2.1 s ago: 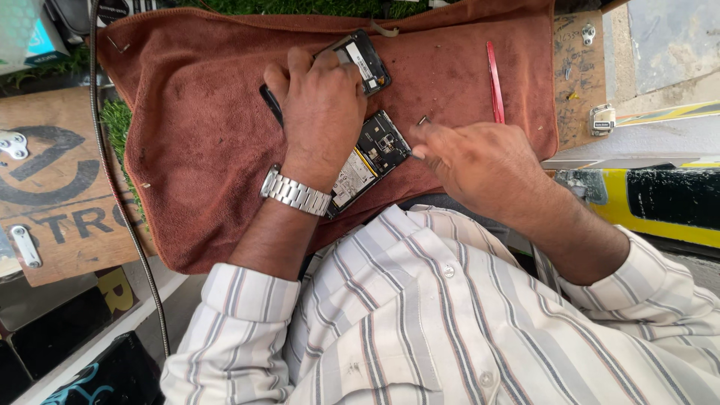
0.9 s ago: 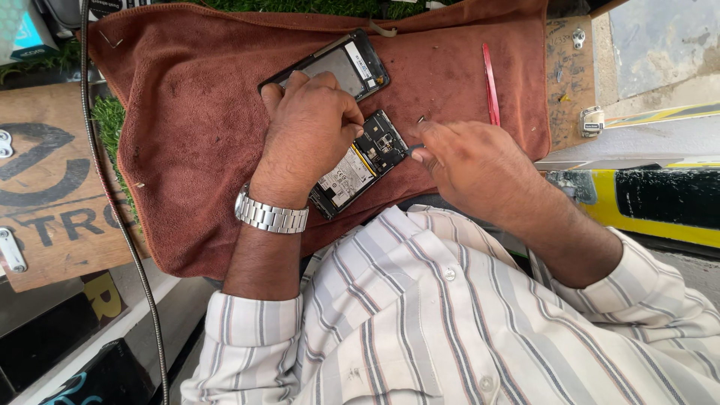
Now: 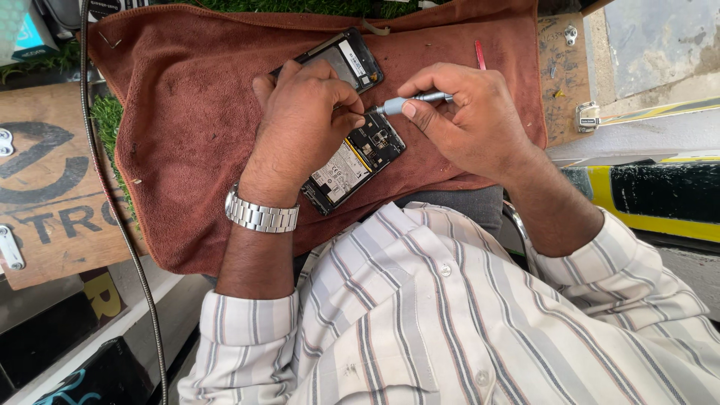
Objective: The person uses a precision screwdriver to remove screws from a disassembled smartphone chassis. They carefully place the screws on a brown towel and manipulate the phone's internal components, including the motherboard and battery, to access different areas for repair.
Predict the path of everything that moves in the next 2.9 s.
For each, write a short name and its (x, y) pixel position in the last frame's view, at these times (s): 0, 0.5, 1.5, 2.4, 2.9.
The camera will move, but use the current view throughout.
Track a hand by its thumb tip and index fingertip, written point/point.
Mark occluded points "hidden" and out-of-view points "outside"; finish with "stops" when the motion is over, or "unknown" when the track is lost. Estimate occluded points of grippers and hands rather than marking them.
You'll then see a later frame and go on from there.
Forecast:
silver-blue precision screwdriver: (412, 102) (385, 104) (374, 111) hidden hidden
open smartphone chassis with exposed battery: (352, 162) (348, 164) (342, 168) (332, 176) (332, 176)
left hand: (360, 123)/(356, 117) (352, 129)/(347, 120) (341, 134)/(350, 133) (311, 88)/(306, 80) (288, 75)/(289, 72)
right hand: (407, 105)/(404, 91) (387, 113)/(379, 100) (366, 122)/(361, 105) (357, 126)/(348, 97) (338, 123)/(327, 95)

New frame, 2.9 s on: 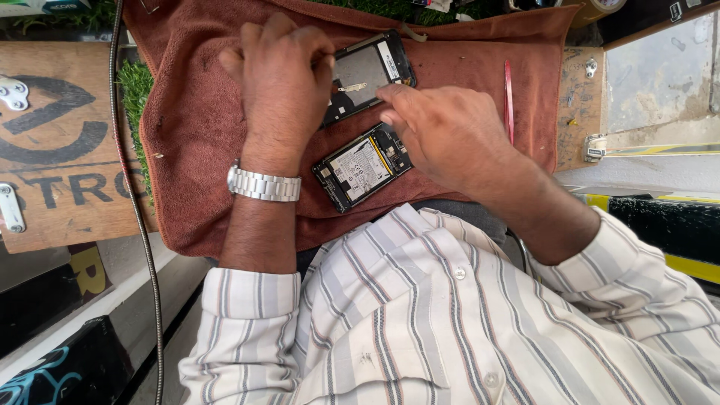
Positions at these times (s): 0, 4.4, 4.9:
left hand: (324, 61)/(326, 57) outside outside
right hand: (379, 113)/(372, 83) (382, 156)/(376, 101) (394, 153)/(383, 105)

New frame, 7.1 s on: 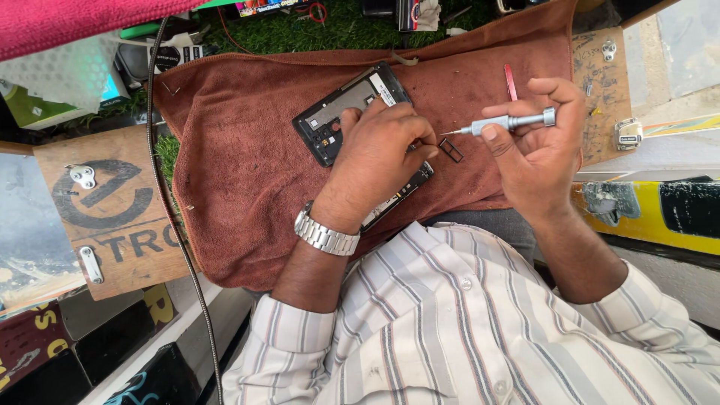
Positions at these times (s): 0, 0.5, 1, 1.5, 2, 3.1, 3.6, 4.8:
silver-blue precision screwdriver: (506, 123) (498, 137) (497, 133) (496, 134) (477, 123) (462, 109) (432, 125) (418, 129)
open smartphone chassis with exposed battery: (390, 194) (390, 194) (390, 194) (390, 194) (390, 194) (390, 194) (385, 183) (377, 188)
left hand: (433, 153)/(426, 149) (437, 158)/(430, 150) (439, 156)/(432, 148) (440, 156)/(431, 149) (421, 142)/(415, 137) (411, 136)/(405, 129) (406, 158)/(407, 137) (332, 116)/(332, 111)
right hand: (490, 128)/(534, 95) (480, 141)/(513, 105) (485, 142)/(514, 108) (486, 140)/(514, 113) (469, 131)/(488, 106) (450, 116)/(469, 95) (426, 134)/(437, 122) (429, 125)/(413, 98)

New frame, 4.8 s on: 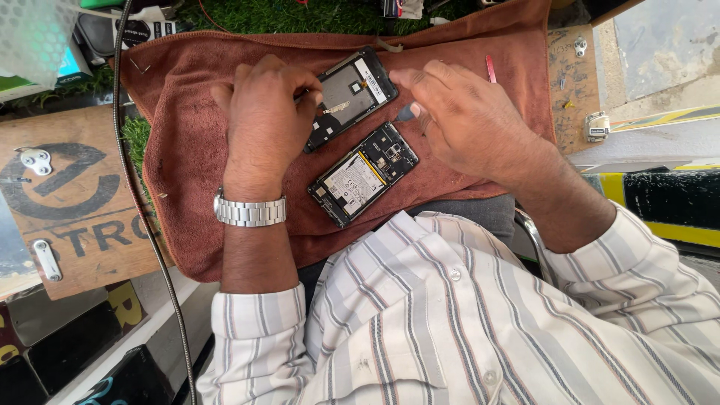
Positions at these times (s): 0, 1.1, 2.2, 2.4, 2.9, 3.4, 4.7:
silver-blue precision screwdriver: (407, 114) (411, 112) (404, 115) (403, 115) (402, 114) (413, 111) (444, 149)
left hand: (315, 100)/(316, 95) (358, 99)/(364, 88) (323, 68)/(319, 63) (330, 68)/(319, 66) (365, 110)/(368, 99) (386, 130)/(385, 123) (402, 167)/(416, 160)
right hand: (419, 110)/(403, 81) (414, 117)/(402, 90) (400, 100)/(398, 86) (404, 110)/(394, 81) (404, 103)/(396, 88) (409, 99)/(406, 88) (444, 157)/(433, 139)

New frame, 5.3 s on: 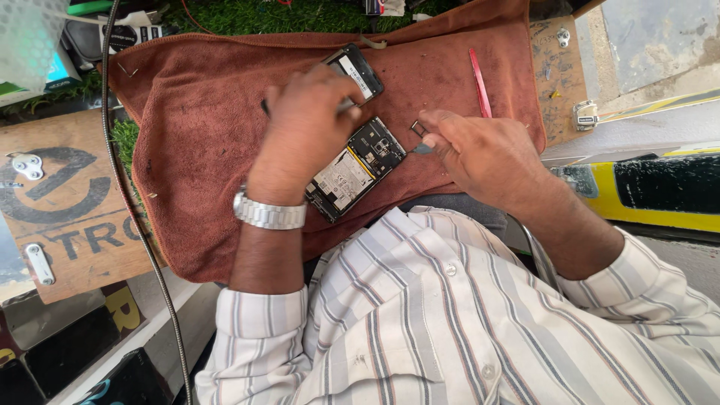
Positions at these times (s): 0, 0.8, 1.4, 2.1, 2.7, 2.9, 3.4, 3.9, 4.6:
silver-blue precision screwdriver: (424, 147) (429, 146) (427, 147) (433, 142) (425, 153) (427, 149) (438, 143) (457, 108) (440, 106)
left hand: (353, 115)/(355, 103) (321, 110)/(324, 104) (329, 97)/(329, 89) (338, 98)/(335, 92) (368, 77)/(364, 73) (362, 75)/(359, 74) (375, 114)/(369, 112) (396, 121)/(387, 122) (391, 121)/(384, 121)
right hand: (429, 138)/(419, 112) (436, 148)/(427, 115) (435, 147)/(425, 119) (428, 144)/(422, 119) (429, 151)/(424, 121) (432, 157)/(420, 127) (436, 133)/(432, 115) (460, 99)/(461, 83) (435, 108)/(437, 80)

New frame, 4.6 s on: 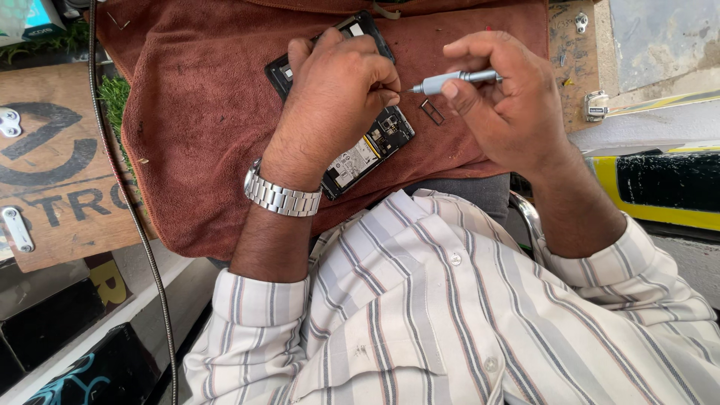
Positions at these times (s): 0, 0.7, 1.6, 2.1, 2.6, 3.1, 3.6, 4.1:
silver-blue precision screwdriver: (454, 81) (449, 77) (469, 114) (413, 152) (378, 150) (375, 133) hidden hidden
open smartphone chassis with exposed battery: (362, 151) (362, 151) (360, 143) (381, 127) (375, 132) stops
left hand: (398, 95)/(390, 95) (403, 91)/(395, 80) (337, 207)/(298, 139) (347, 186)/(328, 128) (345, 184)/(321, 149) (343, 183)/(313, 181) (343, 182)/(316, 176) (341, 181)/(316, 174)
right hand: (449, 83)/(454, 52) (447, 88)/(452, 62) (470, 118)/(478, 94) (416, 158)/(413, 139) (382, 160)/(371, 142) (378, 144)/(370, 126) (363, 152)/(333, 141) (331, 149)/(329, 125)

